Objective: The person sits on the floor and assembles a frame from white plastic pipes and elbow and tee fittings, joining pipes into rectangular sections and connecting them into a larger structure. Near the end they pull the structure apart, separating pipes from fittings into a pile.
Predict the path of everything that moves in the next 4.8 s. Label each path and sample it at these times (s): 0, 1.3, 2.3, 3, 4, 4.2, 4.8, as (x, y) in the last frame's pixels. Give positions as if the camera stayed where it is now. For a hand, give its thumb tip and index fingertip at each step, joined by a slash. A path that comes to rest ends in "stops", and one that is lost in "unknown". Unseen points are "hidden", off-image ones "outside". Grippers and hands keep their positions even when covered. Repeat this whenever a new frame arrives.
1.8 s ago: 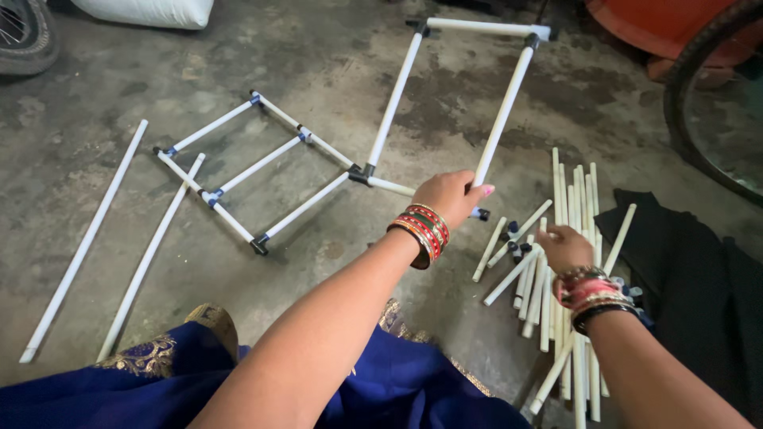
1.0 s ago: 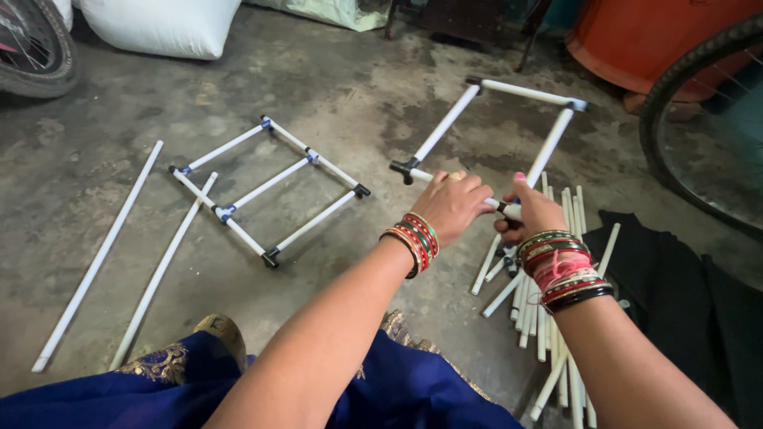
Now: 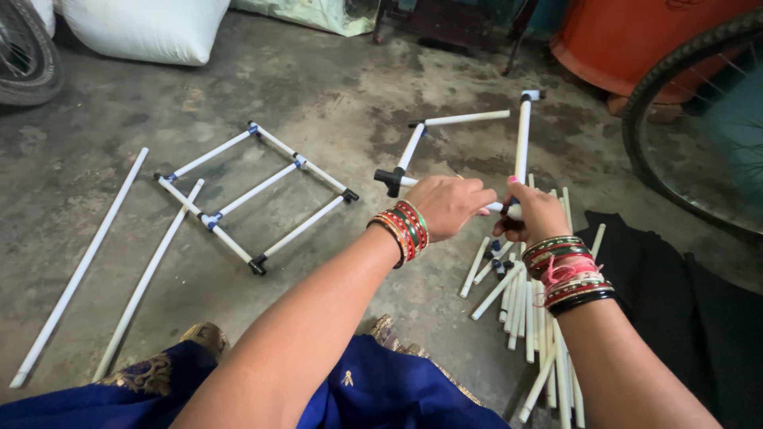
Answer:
white plastic pipe: (411, 147) (398, 213) (484, 146) (477, 160) (496, 170) (490, 179) (492, 164)
short white plastic pipe: (467, 118) (380, 106) (424, 98) (416, 116) (456, 105) (486, 89) (572, 117)
white plastic pipe: (522, 148) (459, 155) (476, 175) (469, 188) (491, 176) (511, 162) (593, 157)
short white pipe with black band: (451, 194) (460, 256) hidden hidden hidden (521, 244) (498, 220)
black corner pipe fitting: (390, 180) (419, 268) hidden (521, 206) (524, 225) (497, 242) (453, 203)
black corner pipe fitting: (417, 124) (361, 141) (445, 90) (436, 106) (472, 110) (486, 113) (523, 129)
blue and white pipe fitting: (531, 95) (408, 71) (395, 137) (393, 145) (373, 162) (420, 221) hidden
blue and white pipe fitting: (510, 211) (510, 219) hidden hidden (550, 227) (550, 230) (548, 236)
left hand: (484, 214)/(481, 205) (423, 99)/(381, 69) (399, 127)/(383, 133) (412, 156)/(413, 142) (388, 169)/(376, 170) (426, 229)/(416, 221) (493, 247)/(505, 223)
right hand: (514, 182)/(509, 202) (488, 219)/(497, 224) (526, 212)/(531, 206) (523, 220)/(526, 214) (530, 222)/(535, 218) (527, 222)/(540, 219) (554, 206)/(541, 213)

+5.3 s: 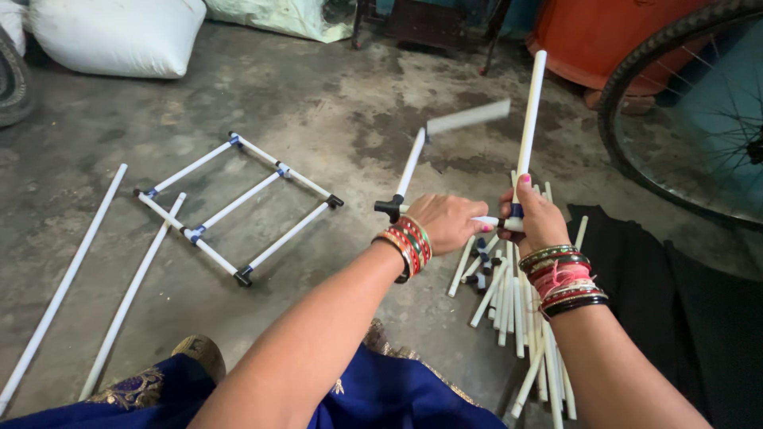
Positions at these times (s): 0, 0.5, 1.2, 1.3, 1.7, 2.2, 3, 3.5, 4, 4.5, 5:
white plastic pipe: (411, 164) (392, 152) (366, 135) (352, 158) (359, 132) (377, 128) (334, 168) (339, 212) (333, 230) stops
short white plastic pipe: (469, 117) (437, 110) (398, 102) (379, 144) (390, 103) (422, 91) (360, 120) (369, 178) (373, 194) stops
white plastic pipe: (529, 125) (543, 83) (534, 297) (486, 295) (446, 229) (487, 152) (499, 126) (455, 145) (424, 199) (407, 198) (407, 202)
short white pipe with black band: (451, 217) (435, 199) (426, 192) (421, 187) (423, 179) (429, 187) (395, 169) (390, 221) (362, 296) stops
black corner pipe fitting: (390, 207) (373, 190) (367, 180) (360, 181) (362, 171) (368, 175) (336, 198) (334, 238) (310, 278) stops
black corner pipe fitting: (424, 131) (395, 117) (356, 99) (340, 146) (349, 104) (376, 91) (328, 146) (336, 197) (344, 187) stops
blue and white pipe fitting: (514, 219) (504, 206) (486, 202) (485, 196) (489, 193) (496, 195) (494, 213) (477, 222) (478, 239) (487, 230) (502, 200)
left hand: (487, 227)/(474, 222) (477, 209)/(462, 205) (461, 202)/(450, 202) (459, 194)/(447, 194) (464, 190)/(453, 187) (470, 198)/(465, 193) (421, 166)/(416, 163) (407, 219)/(415, 214) (377, 260)/(389, 251) (444, 220)/(438, 216) (439, 201)/(439, 203)
right hand: (526, 177)/(505, 200) (516, 168)/(498, 185) (493, 210)/(497, 195) (491, 213)/(498, 185) (505, 197)/(494, 181) (504, 191)/(497, 177) (484, 219)/(477, 205) (465, 221)/(460, 211) (464, 244)/(467, 235) (488, 208)/(492, 213) (484, 201)/(492, 188)

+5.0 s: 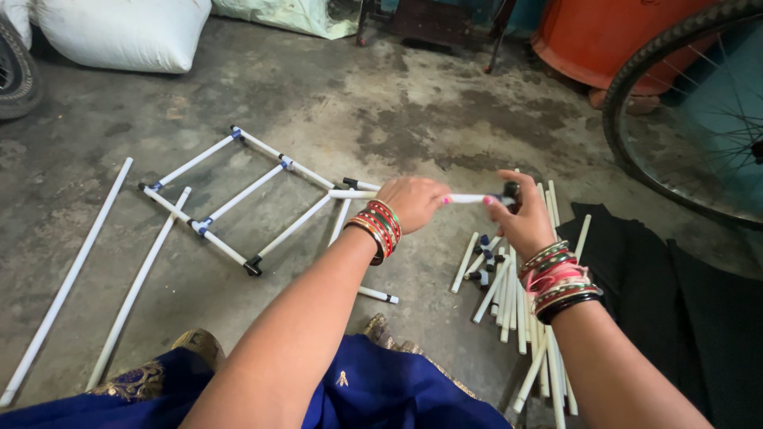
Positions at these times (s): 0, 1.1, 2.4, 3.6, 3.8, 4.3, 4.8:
white plastic pipe: (340, 222) (340, 222) (340, 222) (340, 222) (341, 225) (370, 201) (421, 153)
short white plastic pipe: (372, 187) (372, 187) (372, 187) (372, 187) (386, 186) (409, 147) (460, 73)
white plastic pipe: (414, 197) (410, 213) (419, 204) (533, 271) hidden hidden hidden
short white pipe with black band: (367, 292) (367, 292) (367, 292) (367, 292) (363, 287) (407, 253) (478, 226)
black corner pipe fitting: (317, 272) (317, 272) (317, 272) (317, 272) (332, 265) (373, 248) (422, 228)
black corner pipe fitting: (351, 182) (351, 182) (351, 182) (351, 182) (352, 182) (374, 158) (413, 85)
blue and white pipe fitting: (509, 195) (499, 214) (491, 247) hidden hidden hidden hidden
left hand: (446, 196)/(446, 198) (445, 216)/(449, 213) (443, 224)/(457, 220) (367, 264)/(370, 252) (343, 270)/(340, 256) (366, 243)/(370, 232) (430, 213)/(439, 205)
right hand: (491, 196)/(499, 183) (500, 224)/(504, 213) (481, 231)/(481, 241) (532, 270)/(532, 278) (526, 268)/(528, 278) (470, 234)/(470, 237) (555, 200)/(531, 218)

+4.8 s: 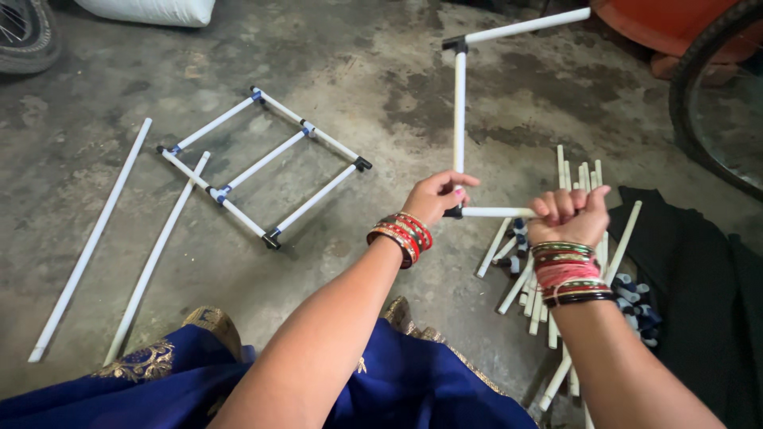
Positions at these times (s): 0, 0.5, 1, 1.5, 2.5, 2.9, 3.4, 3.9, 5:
white plastic pipe: (459, 125) (448, 125) (484, 139) (505, 122) (514, 120) (513, 106) (503, 123) (476, 115) (530, 144)
short white plastic pipe: (527, 25) (498, 55) (532, 81) (560, 38) (559, 138) (580, 113) (556, 147) (516, 133) (625, 155)
short white pipe with black band: (519, 212) (511, 194) (582, 187) (581, 216) (540, 205) (517, 193) (514, 202) (511, 181) (610, 192)
black corner pipe fitting: (454, 211) (454, 194) (494, 204) (515, 215) (489, 144) (467, 131) (466, 136) (459, 129) (446, 150)
black corner pipe fitting: (455, 44) (440, 62) (471, 99) (491, 41) (530, 96) (547, 68) (523, 102) (475, 99) (613, 120)
left hand: (462, 193)/(472, 185) (456, 169)/(468, 172) (496, 172)/(506, 179) (526, 190)/(528, 176) (491, 152)/(504, 147) (485, 135)/(487, 128) (484, 136)/(484, 138) (479, 129)/(477, 133) (452, 154)/(461, 156)
right hand: (607, 186)/(578, 205) (586, 177)/(560, 184) (611, 156)/(578, 195) (581, 199)/(566, 205) (521, 168)/(494, 196) (492, 174)/(499, 194) (500, 173)/(484, 200) (494, 175)/(493, 184) (594, 192)/(623, 172)

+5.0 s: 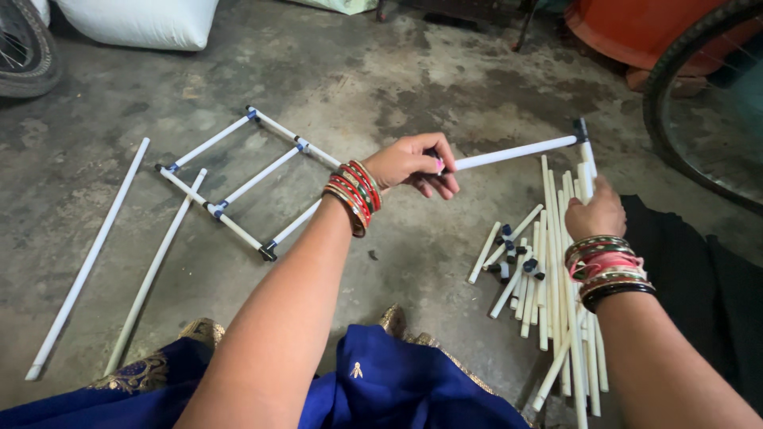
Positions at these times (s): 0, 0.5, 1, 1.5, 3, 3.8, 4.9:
white plastic pipe: (507, 154) (462, 142) (386, 187) (364, 215) (354, 245) (364, 222) (351, 237)
short white plastic pipe: (589, 161) (553, 166) (471, 187) (471, 209) (492, 194) (497, 195) (484, 185)
short white pipe with black band: (588, 197) (572, 187) (497, 211) (559, 261) hidden hidden hidden
black corner pipe fitting: (430, 161) (372, 194) (322, 223) (304, 244) (336, 250) (328, 235) (327, 249)
black corner pipe fitting: (581, 130) (548, 139) (450, 145) (440, 158) (462, 152) (465, 143) (448, 138)
left hand: (438, 165)/(447, 167) (390, 150)/(403, 107) (454, 158)/(456, 150) (450, 168)/(435, 167) (473, 154)/(470, 166) (480, 146)/(475, 159) (462, 137)/(458, 153)
right hand: (575, 198)/(601, 178) (546, 181)/(533, 189) (472, 191)/(460, 203) (542, 261)/(556, 269) (478, 178)/(479, 196) (481, 174)/(478, 198) (472, 186)/(485, 193)

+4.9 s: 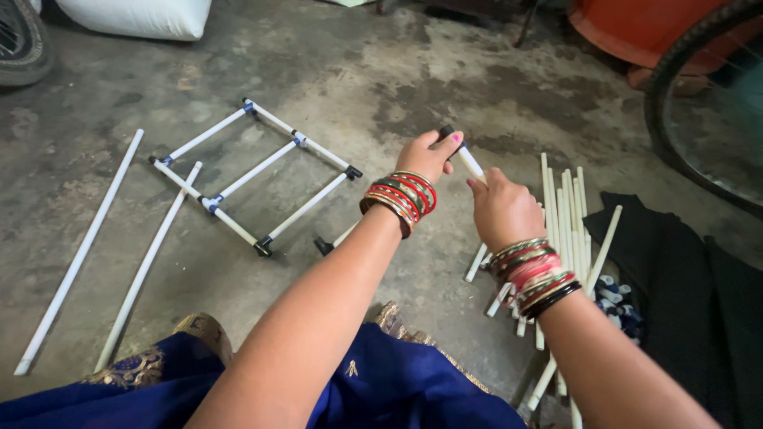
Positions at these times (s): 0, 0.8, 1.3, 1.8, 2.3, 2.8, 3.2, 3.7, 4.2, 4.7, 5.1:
white plastic pipe: (348, 234) (350, 217) (347, 226) (346, 226) (345, 227) (345, 227) (364, 222) (386, 217) (408, 208) (403, 203) (413, 191)
short white plastic pipe: (484, 184) (484, 185) (485, 181) (489, 177) (485, 182) (480, 185) (495, 184) (557, 282) hidden hidden hidden
black corner pipe fitting: (323, 245) (320, 229) (322, 238) (323, 241) (324, 245) (317, 240) (310, 256) (308, 233) (325, 190) (321, 194) (345, 233)
black corner pipe fitting: (448, 135) (451, 132) (450, 130) (447, 135) (447, 139) (447, 135) (429, 134) (467, 188) (497, 216) (511, 198) (526, 202)
left hand: (463, 134)/(458, 150) (464, 134)/(463, 144) (461, 129)/(458, 144) (456, 131)/(456, 145) (457, 134)/(457, 149) (454, 134)/(448, 154) (442, 130)/(436, 148) (462, 199)/(460, 177) (479, 220)/(492, 208) (476, 207)/(469, 209) (460, 160)/(461, 162)
right hand: (471, 184)/(484, 192) (474, 182)/(471, 195) (472, 180)/(482, 195) (477, 179)/(494, 187) (476, 178)/(483, 200) (474, 185)/(465, 202) (495, 192)/(504, 196) (550, 290)/(555, 289) (517, 201)/(492, 218) (497, 196)/(500, 190) (516, 208)/(519, 198)

